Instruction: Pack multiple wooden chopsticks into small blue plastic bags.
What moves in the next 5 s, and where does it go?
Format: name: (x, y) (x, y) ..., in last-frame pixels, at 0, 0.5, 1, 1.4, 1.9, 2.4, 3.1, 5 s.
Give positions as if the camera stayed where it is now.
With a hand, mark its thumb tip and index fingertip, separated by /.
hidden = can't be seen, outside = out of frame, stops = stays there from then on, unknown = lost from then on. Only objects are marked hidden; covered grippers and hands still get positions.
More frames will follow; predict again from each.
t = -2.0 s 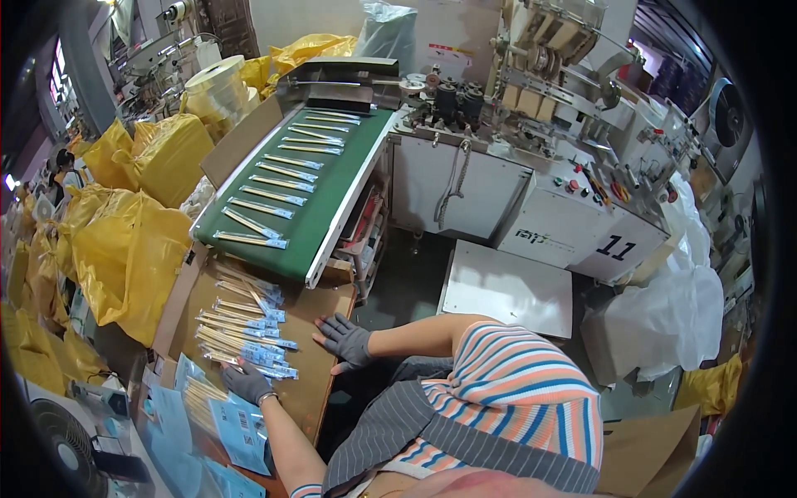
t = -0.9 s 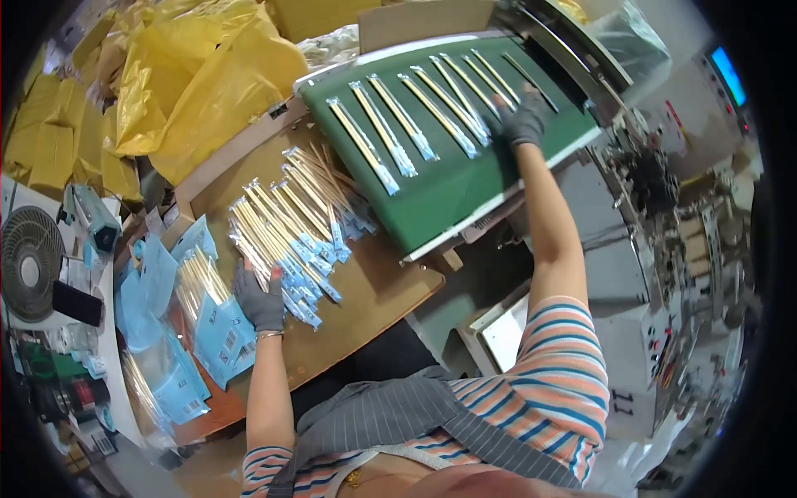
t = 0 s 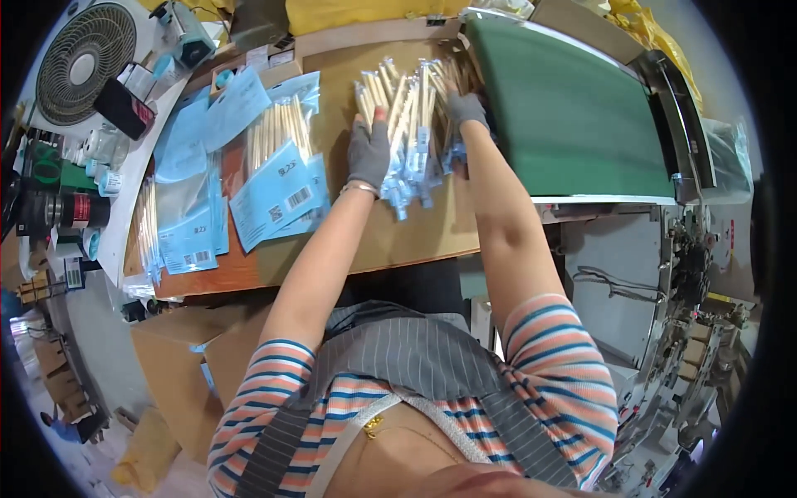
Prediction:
bundle of wrapped wooden chopsticks: (408, 131) (375, 101) (377, 256) (372, 317) (359, 317) (370, 322) hidden (224, 369)
blue plastic bag: (264, 164) (264, 164) (264, 164) (268, 174) (288, 173) (324, 256) hidden (238, 363)
left hand: (381, 115)/(363, 119) (385, 125)/(371, 97) (394, 252)/(398, 214) (272, 233)/(257, 218) (295, 226)/(287, 224) (351, 331)/(331, 324) (117, 101)/(108, 100) (239, 391)/(224, 394)
right hand: (439, 85)/(465, 93) (382, 107)/(381, 83) (356, 212)/(359, 155) (357, 244)/(357, 251) (323, 253)/(305, 228) (366, 279)/(354, 271) (317, 25)/(326, 29) (250, 284)/(254, 261)

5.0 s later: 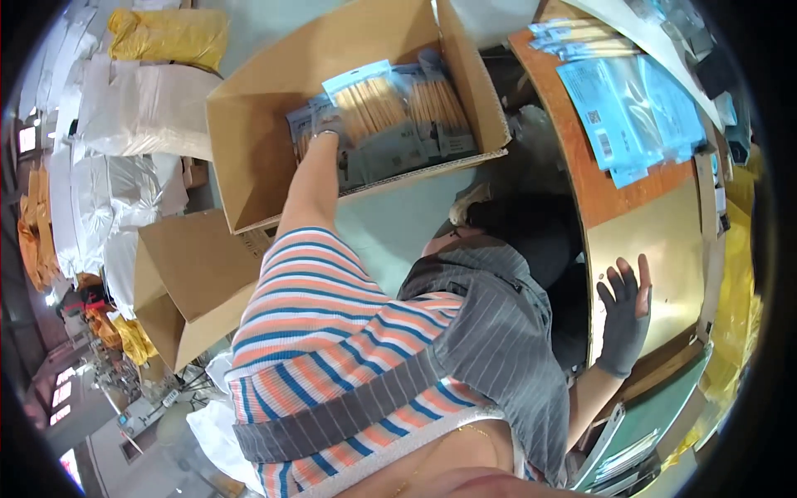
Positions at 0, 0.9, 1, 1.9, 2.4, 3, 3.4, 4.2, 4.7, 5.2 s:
bundle of wrapped wooden chopsticks: hidden (648, 415) (648, 415) (648, 415) (648, 415) (653, 334) (661, 300) (664, 277) stops
left hand: (337, 132)/(319, 109) (643, 236)/(655, 211) (643, 236)/(656, 211) (645, 237)/(655, 213) (644, 236)/(655, 214) (644, 248)/(655, 228) (652, 257)/(664, 240) (653, 241)/(660, 220) stops
right hand: (647, 283)/(635, 249) (559, 297)/(601, 296) (558, 297)/(602, 296) unknown

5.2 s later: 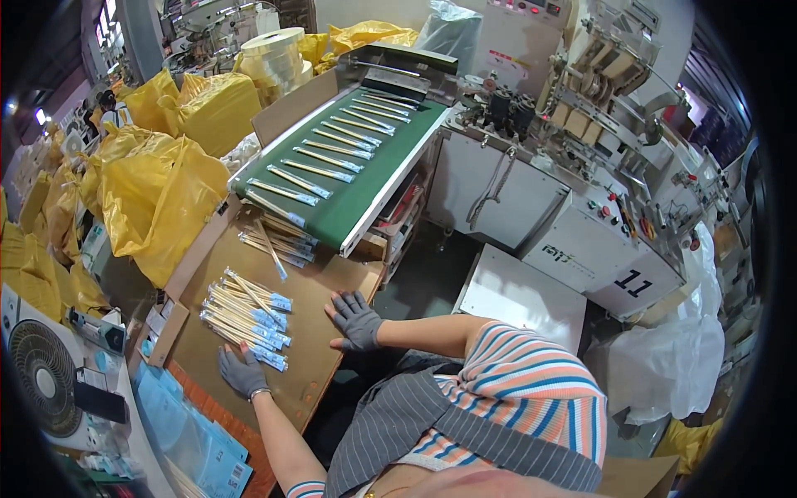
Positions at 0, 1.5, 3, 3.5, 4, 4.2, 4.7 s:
left hand: (241, 345)/(225, 347) (240, 346)/(224, 348) (239, 346)/(223, 347) (240, 346)/(224, 347) (242, 349)/(228, 349) (246, 352)/(230, 351) (250, 317)/(230, 324)

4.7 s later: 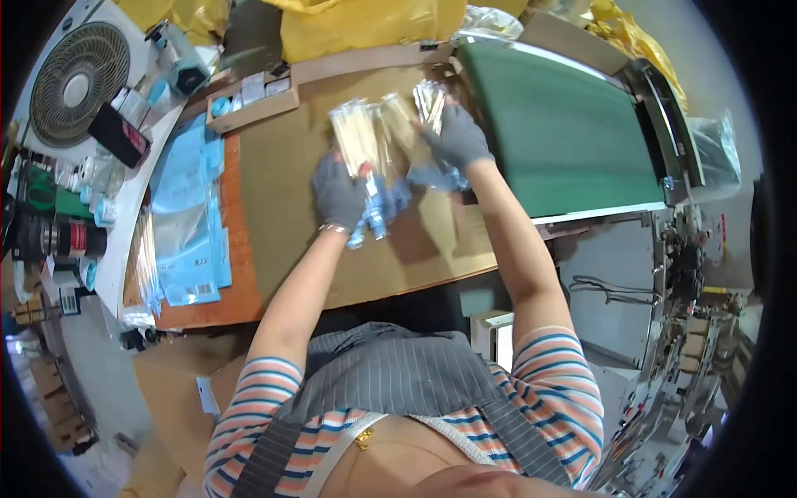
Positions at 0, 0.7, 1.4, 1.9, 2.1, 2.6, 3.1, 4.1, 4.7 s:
bundle of wrapped wooden chopsticks: (380, 159) (331, 166) (315, 377) (310, 384) (310, 387) (333, 369) (352, 328) (302, 226) (283, 200)
blue plastic bag: (187, 224) (187, 224) (187, 224) (189, 232) (199, 230) (263, 232) (269, 262) (303, 204) (293, 209)
left hand: (363, 167)/(337, 152) (354, 192)/(321, 133) (314, 313)/(319, 289) (192, 269)/(188, 267) (219, 264)/(214, 262) (308, 244)/(302, 240) (339, 286)/(325, 284) (224, 189)/(214, 175) (358, 202)/(352, 174)
right hand: (428, 125)/(460, 103) (340, 180)/(339, 128) (323, 296)/(321, 296) (320, 281)/(329, 290) (319, 286)/(330, 293) (326, 280)/(310, 267) (347, 255)/(333, 256) (393, 137)/(388, 130) (421, 251)/(435, 227)

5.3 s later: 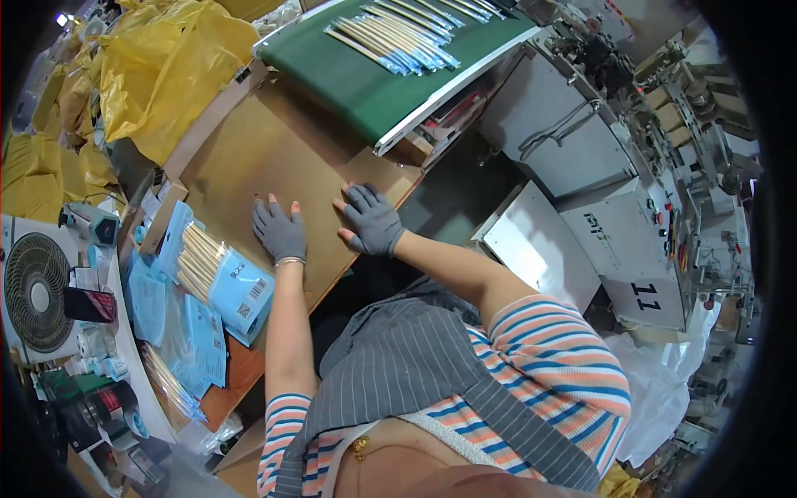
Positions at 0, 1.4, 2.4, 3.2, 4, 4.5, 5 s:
bundle of wrapped wooden chopsticks: (392, 41) (392, 41) (392, 41) (392, 41) (392, 41) (392, 41) (301, 147)

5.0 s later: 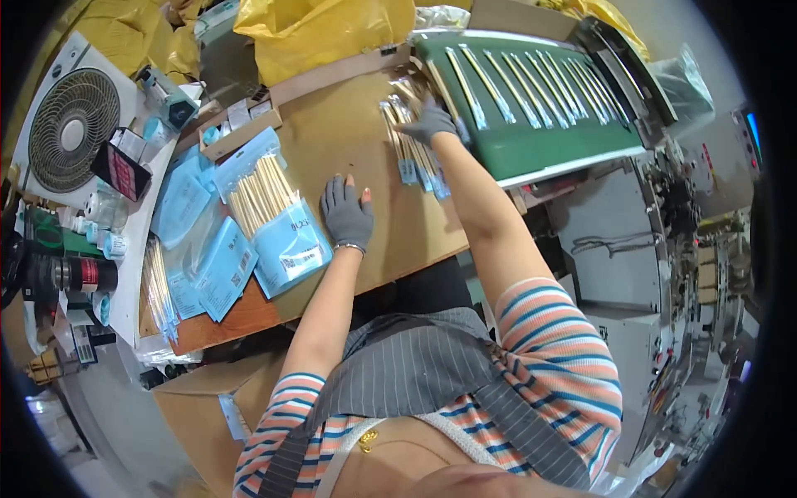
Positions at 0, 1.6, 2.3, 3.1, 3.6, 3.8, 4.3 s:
bundle of wrapped wooden chopsticks: (417, 143) (373, 164) (373, 164) (372, 160) (372, 167) (358, 175) (369, 187)
left hand: (366, 191)/(349, 176) (352, 179)/(327, 166) (349, 184)/(324, 170) (357, 187)/(332, 173) (347, 142)/(338, 156) (357, 148)/(348, 142) (396, 209)/(368, 156)
right hand: (395, 130)/(424, 99) (422, 234)/(428, 215) (422, 238)/(426, 218) (497, 90)/(508, 76) (359, 139)/(385, 126) (354, 147)/(356, 145) (366, 196)/(362, 140)

